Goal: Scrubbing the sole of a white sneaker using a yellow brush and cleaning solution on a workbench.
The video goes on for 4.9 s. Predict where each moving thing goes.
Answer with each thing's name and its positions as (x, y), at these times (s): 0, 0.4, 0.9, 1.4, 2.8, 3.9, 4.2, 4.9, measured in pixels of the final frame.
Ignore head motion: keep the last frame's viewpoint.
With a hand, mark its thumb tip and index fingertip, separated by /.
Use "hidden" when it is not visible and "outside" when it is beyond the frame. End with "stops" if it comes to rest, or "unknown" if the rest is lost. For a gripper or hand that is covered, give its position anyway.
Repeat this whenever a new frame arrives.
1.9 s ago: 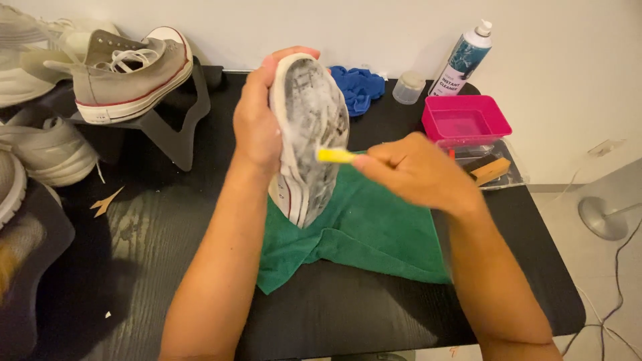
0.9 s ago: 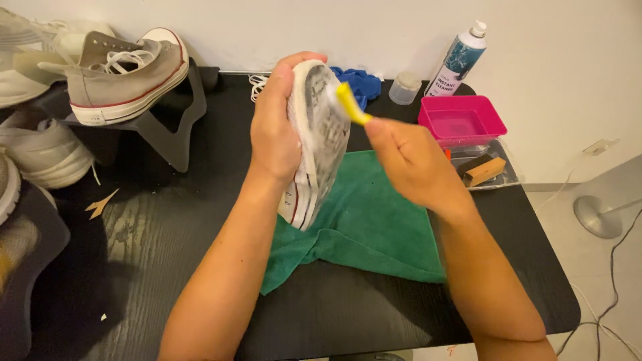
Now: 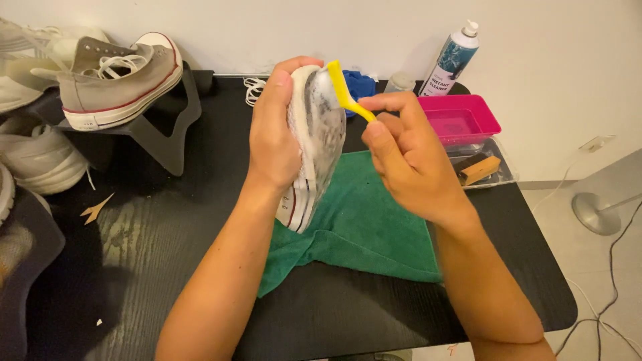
yellow brush: (363, 112) (362, 114) (346, 118) (352, 120) (358, 128) (339, 119) stops
left hand: (280, 76)/(322, 68) (280, 75)/(324, 68) (275, 75)/(316, 65) (272, 72)/(314, 67) (296, 83)/(339, 76) (269, 76)/(319, 70) (272, 74)/(320, 71) (274, 70)/(315, 94)
right hand: (373, 127)/(360, 107) (373, 119)/(363, 122) (362, 136)/(353, 122) (366, 134)/(355, 127) (373, 147)/(376, 159) (356, 138)/(347, 122) stops

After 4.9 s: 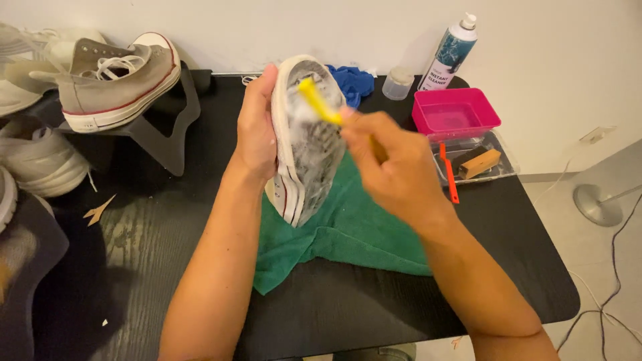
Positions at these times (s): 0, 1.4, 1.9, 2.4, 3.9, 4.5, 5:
white sneaker with soapy sole: (306, 140) (299, 141) (294, 139) (287, 139) (292, 145) (290, 140) (297, 139)
yellow brush: (336, 118) (358, 107) (317, 124) (323, 119) (343, 120) (361, 108) (348, 108)
left hand: (271, 67)/(312, 91) (259, 69)/(318, 78) (255, 65)/(295, 78) (238, 66)/(282, 80) (249, 70)/(311, 81) (243, 68)/(293, 78) (253, 59)/(313, 77)
right hand: (350, 136)/(341, 120) (363, 121)/(358, 105) (327, 152)/(322, 134) (338, 142)/(330, 131) (352, 140)/(354, 138) (376, 118)/(373, 137) (359, 118)/(375, 151)

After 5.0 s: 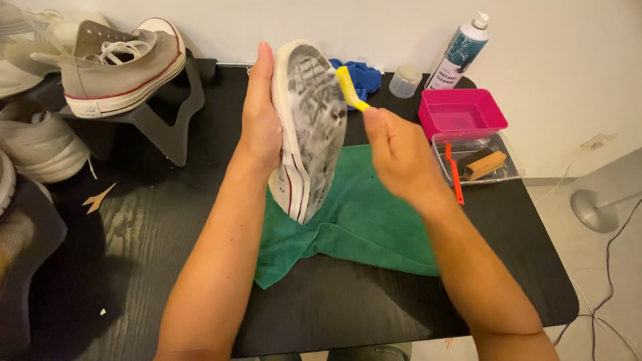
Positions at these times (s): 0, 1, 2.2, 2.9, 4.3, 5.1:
white sneaker with soapy sole: (307, 131) (291, 132) (305, 219) (309, 230) (294, 232) (290, 227)
yellow brush: (359, 102) (337, 140) (334, 174) (340, 172) (334, 173) (334, 192)
left hand: (265, 46)/(326, 68) (234, 56)/(303, 58) (275, 155)/(310, 156) (290, 160)/(329, 178) (288, 159)/(335, 174) (279, 154)/(333, 173)
right hand: (369, 113)/(384, 147) (347, 152)/(360, 179) (352, 186)/(344, 181) (358, 184)/(349, 181) (348, 189)/(343, 182) (341, 203)/(336, 200)

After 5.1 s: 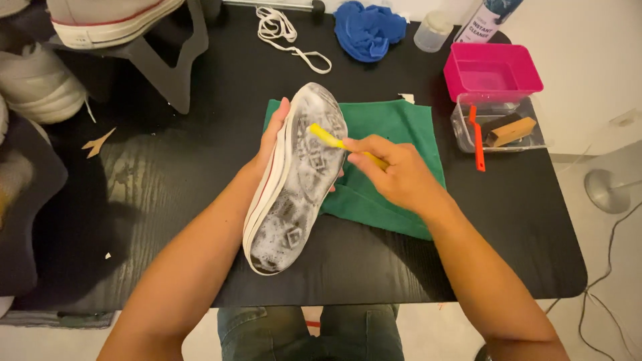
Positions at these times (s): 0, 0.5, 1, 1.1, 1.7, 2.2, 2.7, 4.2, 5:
yellow brush: (346, 145) (325, 188) (306, 219) (327, 168) (321, 181) (315, 197) (325, 185) (340, 168) (336, 175)
left hand: (289, 100)/(345, 127) (276, 103)/(338, 129) (278, 102)/(338, 130) (278, 106)/(335, 123) (276, 104)/(337, 128) (278, 105)/(335, 123) (290, 121)/(336, 132) (296, 112)/(348, 130) (272, 104)/(334, 116)
right hand: (353, 157)/(347, 154) (335, 197)/(333, 197) (321, 228)/(318, 227) (340, 182)/(335, 186) (331, 197)/(329, 200) (329, 211)/(323, 207) (339, 186)/(338, 192) (358, 169)/(350, 170) (350, 177)/(345, 175)

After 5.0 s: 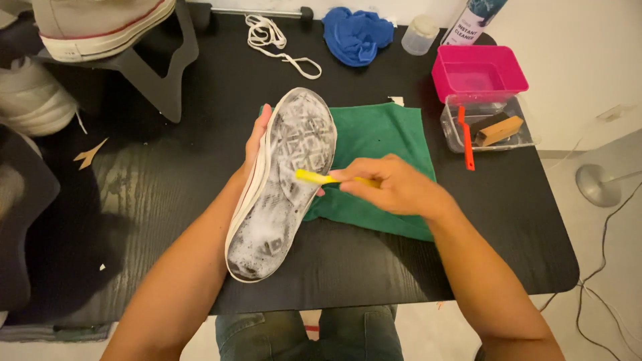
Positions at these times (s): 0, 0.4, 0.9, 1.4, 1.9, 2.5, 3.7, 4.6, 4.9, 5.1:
white sneaker with soapy sole: (283, 185) (280, 186) (279, 196) (267, 194) (289, 207) (293, 204) (302, 203) stops
yellow brush: (328, 179) (340, 166) (370, 129) (357, 138) (361, 156) (371, 128) (342, 152) (357, 137) (364, 117) (350, 132)
left hand: (263, 111)/(326, 121) (266, 115)/(328, 134) (273, 119)/(336, 150) (275, 119)/(338, 153) (287, 127)/(346, 159) (289, 131)/(345, 156) (295, 125)/(337, 135) (302, 130)/(346, 142) (306, 133)/(343, 143) (309, 132)/(344, 142)
right hand: (342, 182)/(337, 179) (353, 171)/(353, 174) (386, 140)/(381, 128) (372, 147)/(369, 139) (377, 161)/(376, 159) (385, 138)/(377, 136) (360, 161)/(358, 161) (375, 149)/(371, 145) (379, 129)/(375, 127) (370, 143)/(365, 138)

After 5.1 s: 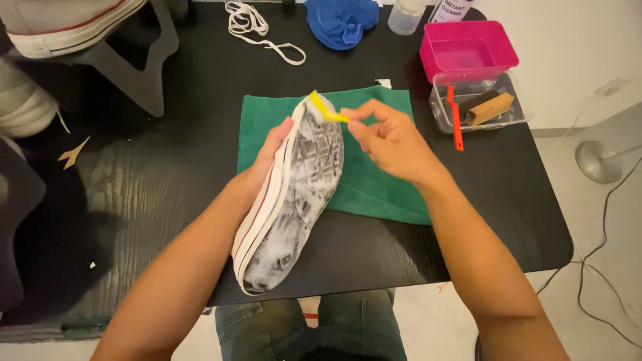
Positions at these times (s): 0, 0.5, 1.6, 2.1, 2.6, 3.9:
white sneaker with soapy sole: (291, 195) hidden (270, 176) (278, 174) (277, 176) (273, 163)
yellow brush: (333, 116) (335, 118) (346, 110) (332, 123) (336, 130) (325, 133)
right hand: (355, 127)/(350, 122) (353, 130)/(346, 128) (365, 120)/(356, 102) (346, 131)/(344, 126) (349, 135)/(350, 137) (337, 143)/(347, 145)

